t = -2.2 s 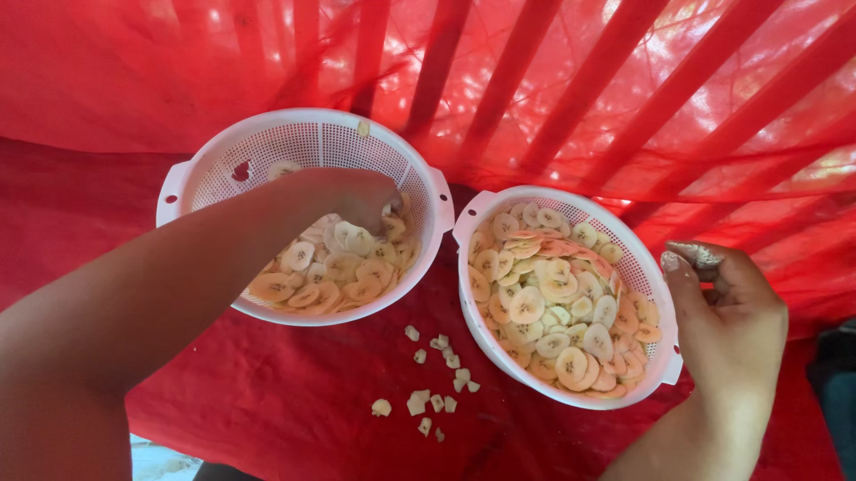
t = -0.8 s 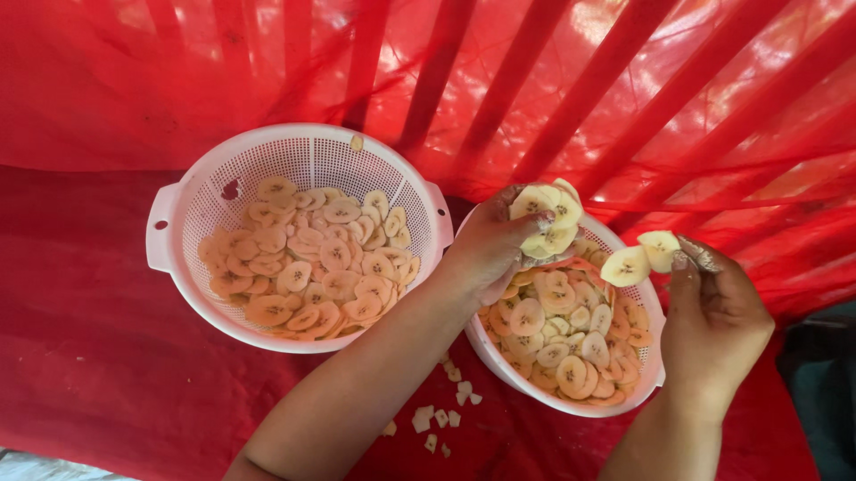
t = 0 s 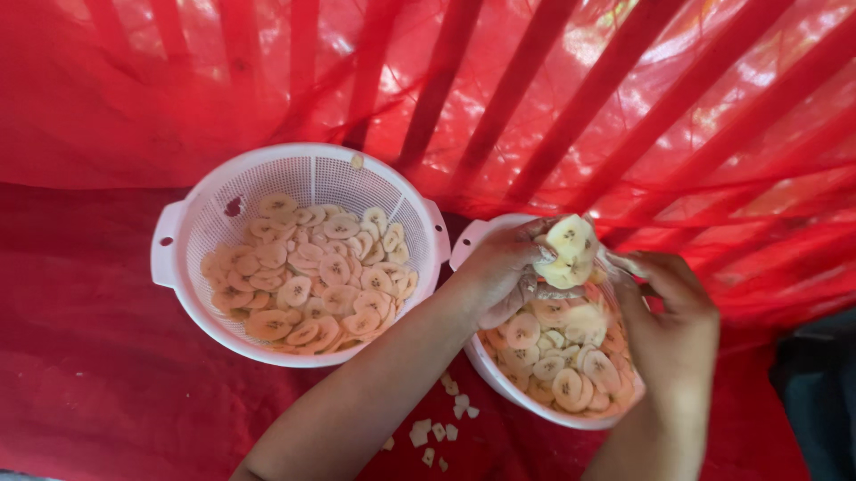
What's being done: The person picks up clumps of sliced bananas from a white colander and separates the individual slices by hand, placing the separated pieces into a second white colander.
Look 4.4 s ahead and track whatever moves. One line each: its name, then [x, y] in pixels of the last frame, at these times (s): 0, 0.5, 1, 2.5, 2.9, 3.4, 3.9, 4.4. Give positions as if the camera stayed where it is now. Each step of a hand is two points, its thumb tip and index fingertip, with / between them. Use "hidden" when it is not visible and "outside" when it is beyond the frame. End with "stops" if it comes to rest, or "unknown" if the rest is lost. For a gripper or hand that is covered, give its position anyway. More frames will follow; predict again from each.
left hand: [552, 249]/[576, 229] [568, 287]/[590, 228] [568, 275]/[584, 228] [550, 245]/[571, 237] [540, 236]/[567, 221] [543, 241]/[563, 221] [546, 252]/[560, 220] [539, 230]/[563, 214]
right hand: [618, 274]/[621, 254] [593, 266]/[614, 239] [642, 273]/[649, 246] [627, 259]/[630, 233] [594, 268]/[603, 242] [571, 290]/[583, 273] [570, 288]/[576, 249] [630, 270]/[635, 256]

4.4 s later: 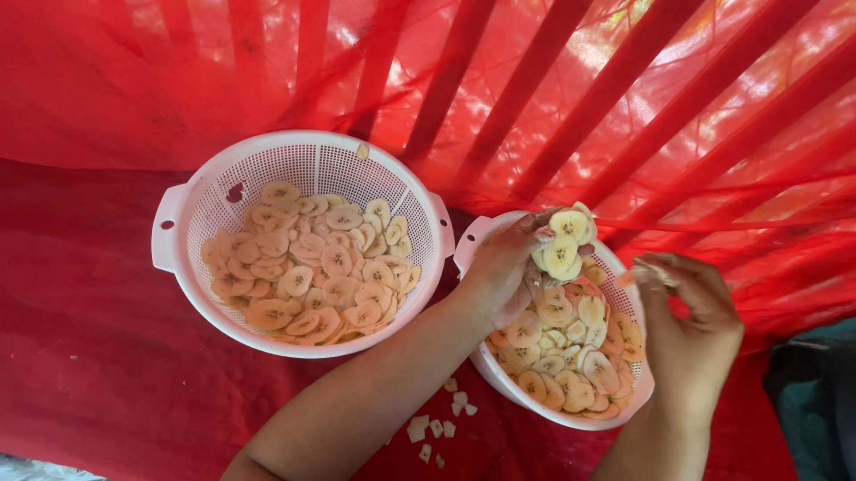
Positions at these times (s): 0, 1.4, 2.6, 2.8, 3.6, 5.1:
clump of banana slices: [564, 242] [566, 253] [594, 267] [595, 258] [570, 266] [586, 288]
left hand: [548, 231]/[572, 216] [564, 262]/[574, 229] [589, 298]/[611, 252] [595, 282]/[608, 244] [571, 258]/[580, 249] [582, 278]/[597, 266]
right hand: [641, 275]/[646, 261] [638, 270]/[639, 255] [608, 272]/[640, 240] [616, 276]/[637, 242] [597, 283]/[612, 256] [614, 287]/[628, 258]

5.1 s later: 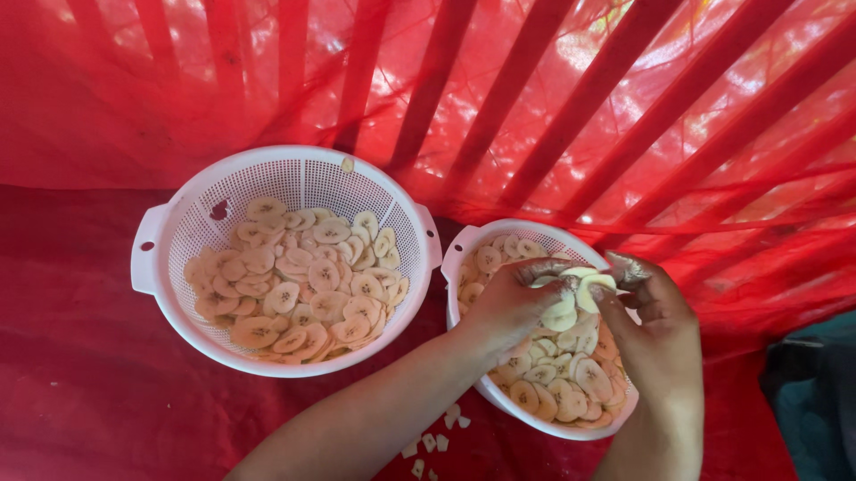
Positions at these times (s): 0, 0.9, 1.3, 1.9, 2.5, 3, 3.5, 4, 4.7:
clump of banana slices: [574, 294] [570, 298] [543, 282] [585, 281] [595, 282] hidden hidden hidden hidden
left hand: [569, 284]/[584, 272] [571, 288]/[585, 270] [538, 248]/[551, 230] [577, 306]/[569, 232] [587, 300]/[577, 224] [429, 187]/[427, 160] [250, 240]/[242, 220] [260, 256]/[252, 234] [368, 292]/[367, 261]
right hand: [601, 292]/[614, 263] [611, 282]/[612, 259] [621, 275]/[620, 262] [613, 280]/[618, 274] [607, 289]/[606, 269] [645, 278]/[647, 269] [646, 285]/[646, 274] [635, 282]/[637, 268] [637, 286]/[639, 272]

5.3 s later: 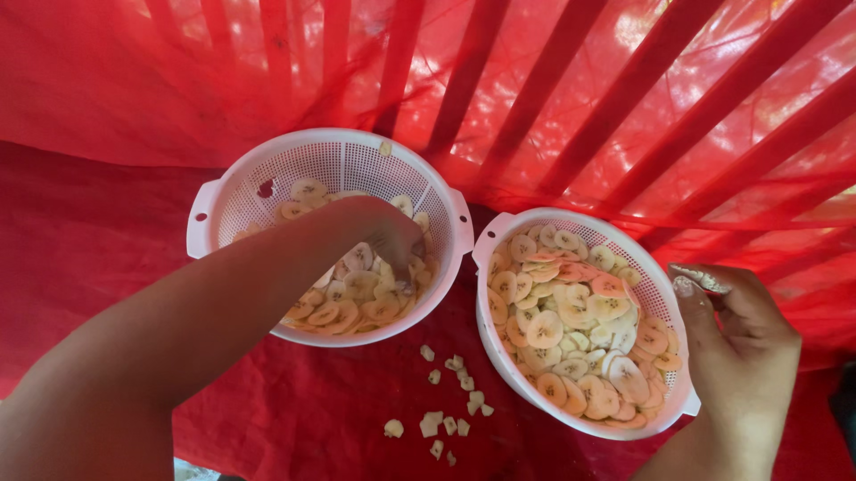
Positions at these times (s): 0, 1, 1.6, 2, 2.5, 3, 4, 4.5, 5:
clump of banana slices: [412, 267] [403, 224] [563, 236] [608, 251] [617, 303] [606, 279] [602, 263] [600, 266] [601, 275]
left hand: [402, 290]/[420, 262] [386, 240]/[400, 211] [562, 232]/[561, 202] [611, 251]/[618, 237] [608, 314]/[610, 275] [603, 288]/[608, 262] [612, 282]/[620, 255] [610, 281]/[615, 257] [607, 278]/[612, 255]
right hand: [682, 284]/[687, 268] [660, 287]/[660, 267] [627, 288]/[643, 242] [727, 285]/[735, 260] [661, 274]/[665, 260] [659, 284]/[659, 263] [652, 267]/[663, 246] [653, 269]/[653, 254] [688, 266]/[688, 255]

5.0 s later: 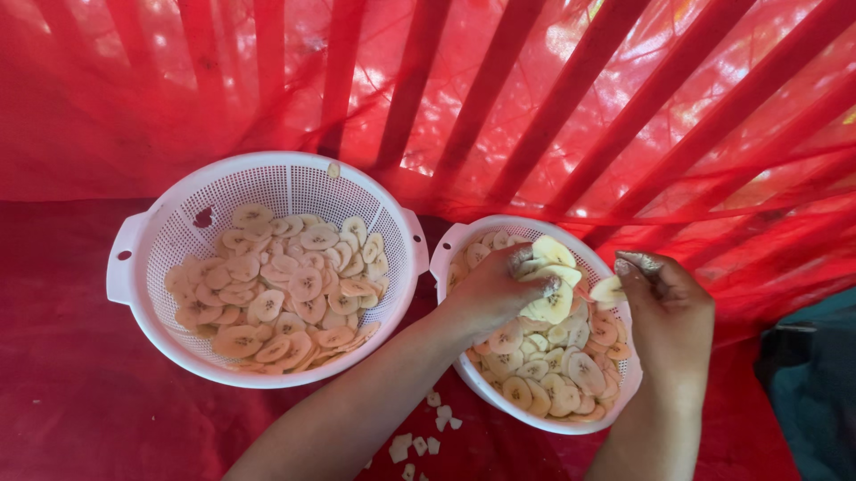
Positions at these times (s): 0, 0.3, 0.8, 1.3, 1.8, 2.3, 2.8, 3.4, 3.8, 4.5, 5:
clump of banana slices: [550, 279] [560, 294] [548, 282] [546, 274] stops
left hand: [556, 282]/[559, 259] [564, 305]/[573, 266] [543, 267]/[558, 250] [538, 265]/[550, 232] [538, 262]/[549, 231] [537, 260]/[545, 226] [546, 259]/[546, 233] [545, 260]/[547, 236] [548, 263]/[546, 242] [549, 259]/[545, 243] [554, 273]/[557, 254]
right hand: [627, 266]/[626, 255] [588, 277]/[585, 262] [624, 273]/[627, 254] [587, 305]/[578, 279] [578, 312]/[573, 285] [643, 271]/[653, 261] [564, 295]/[571, 272] [635, 271]/[640, 253] [588, 286]/[591, 256] [574, 291]/[577, 247] [585, 276]/[592, 247]

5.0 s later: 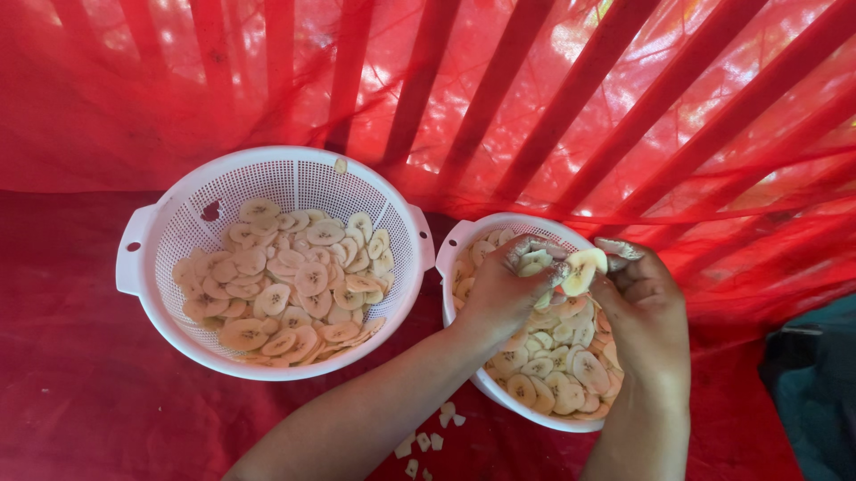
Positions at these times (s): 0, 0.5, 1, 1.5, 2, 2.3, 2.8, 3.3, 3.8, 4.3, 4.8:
clump of banana slices: [551, 270] [547, 268] [542, 268] [553, 263] [554, 264] [550, 258] [560, 270] [539, 245] [552, 259] stops
banana slice: hidden hidden hidden hidden hidden hidden hidden hidden [561, 264] [612, 268] hidden
left hand: [560, 271]/[563, 253] [557, 259]/[553, 251] [517, 231]/[548, 231] [543, 265]/[554, 209] [546, 251]/[557, 211] [533, 239]/[536, 202] [555, 262]/[547, 202] [529, 237]/[518, 200] [546, 248]/[546, 214] [545, 248]/[539, 215] [546, 255]/[535, 218]
right hand: [592, 274]/[599, 245] [636, 272]/[651, 247] [643, 264]/[642, 251] [561, 288]/[578, 264] [564, 291]/[579, 276] [621, 279]/[629, 263] [591, 276]/[599, 256] [508, 377]/[501, 361] [580, 282]/[590, 252] [637, 277]/[646, 255] [593, 272]/[595, 248]

